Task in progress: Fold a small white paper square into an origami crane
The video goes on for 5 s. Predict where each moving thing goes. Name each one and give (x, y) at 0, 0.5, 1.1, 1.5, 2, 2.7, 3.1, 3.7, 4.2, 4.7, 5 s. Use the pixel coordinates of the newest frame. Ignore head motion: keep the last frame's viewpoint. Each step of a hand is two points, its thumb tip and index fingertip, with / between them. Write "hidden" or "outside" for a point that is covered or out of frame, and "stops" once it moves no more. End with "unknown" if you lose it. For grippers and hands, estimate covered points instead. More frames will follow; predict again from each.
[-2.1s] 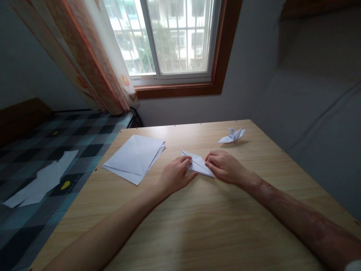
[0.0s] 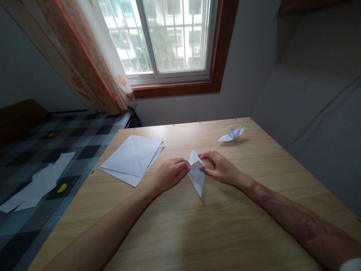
left hand: (189, 170)/(190, 172) (188, 168)/(191, 164) (189, 170)/(192, 157) (189, 171)/(192, 159) (189, 169)/(190, 167) (193, 172)/(193, 161) (192, 170)/(193, 161) (194, 187)/(194, 174) (187, 178)/(192, 174) (189, 172)/(191, 173) (191, 175)/(194, 174)
right hand: (201, 169)/(200, 161) (202, 169)/(200, 164) (201, 170)/(198, 160) (200, 171)/(197, 159) (201, 172)/(197, 162) (200, 170)/(197, 164) (204, 170)/(195, 163) (204, 174)/(200, 170) (202, 176)/(199, 171) (202, 171)/(197, 172) (201, 173)/(196, 174)

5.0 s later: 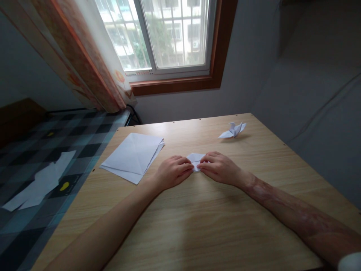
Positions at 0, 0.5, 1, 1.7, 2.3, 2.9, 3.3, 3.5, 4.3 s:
right hand: (202, 170)/(197, 171) (200, 170)/(196, 169) (200, 170)/(196, 171) (202, 164)/(201, 166) (202, 164)/(200, 164) (202, 164)/(204, 167) (202, 164)/(205, 166) stops

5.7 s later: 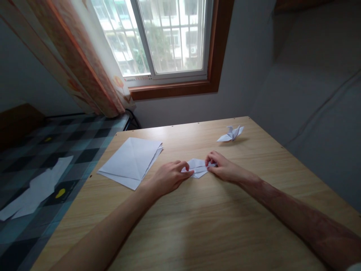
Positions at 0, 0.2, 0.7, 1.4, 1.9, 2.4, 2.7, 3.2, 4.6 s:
left hand: (187, 177)/(195, 174) (187, 177)/(193, 174) (194, 184)/(201, 178) (192, 184)/(195, 180) (194, 185)/(194, 173) (192, 182)/(196, 171) (191, 177)/(195, 170) (183, 172)/(194, 171) (192, 177)/(192, 177)
right hand: (210, 168)/(207, 167) (210, 168)/(207, 167) (211, 168)/(207, 167) (207, 169)/(205, 168) (207, 173)/(202, 176) (209, 172)/(198, 169) (206, 175)/(198, 171) (203, 175)/(198, 173) (197, 177)/(195, 176)

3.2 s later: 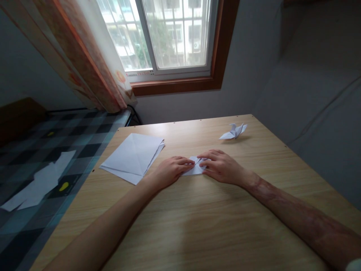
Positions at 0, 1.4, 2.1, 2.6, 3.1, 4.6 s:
left hand: (184, 169)/(195, 168) (193, 173)/(193, 173) (194, 173)/(194, 174) (194, 168)/(191, 171) (195, 169)/(191, 172) (193, 166)/(189, 172)
right hand: (204, 172)/(200, 170) (199, 174)/(196, 173) (200, 172)/(197, 173) (198, 168)/(203, 171) stops

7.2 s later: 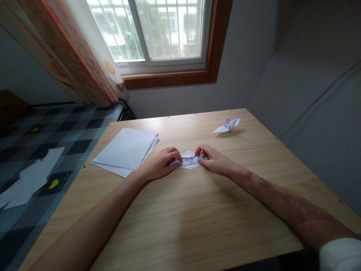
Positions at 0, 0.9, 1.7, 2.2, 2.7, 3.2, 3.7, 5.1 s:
partly folded white origami paper: (190, 160) (193, 161) (194, 161) (193, 162) (192, 164) (189, 165) (189, 168) (189, 175)
left hand: (181, 164)/(182, 163) (187, 173)/(193, 164) (188, 174)/(194, 166) (189, 175)/(191, 164) (186, 166)/(191, 164) (187, 165)/(185, 157) (188, 165)/(185, 160) (185, 179)/(183, 167)
right hand: (201, 161)/(197, 158) (202, 162)/(197, 162) (204, 159)/(197, 157) (202, 158)/(200, 161) (196, 162)/(194, 157) (193, 165)/(191, 158) (192, 167)/(190, 161) (193, 174)/(190, 167)

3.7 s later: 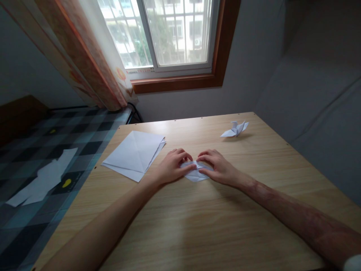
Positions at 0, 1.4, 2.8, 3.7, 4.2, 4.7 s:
partly folded white origami paper: (196, 171) (196, 178) (198, 159) stops
left hand: (195, 168)/(192, 163) (192, 182)/(189, 170) (189, 168)/(196, 162) (196, 168)/(196, 169) (200, 166)/(197, 169) (197, 164)/(193, 167)
right hand: (200, 170)/(197, 164) (200, 177)/(197, 170) (206, 161)/(203, 164) (203, 166)/(203, 169) (202, 162)/(203, 165) (202, 161)/(207, 163)

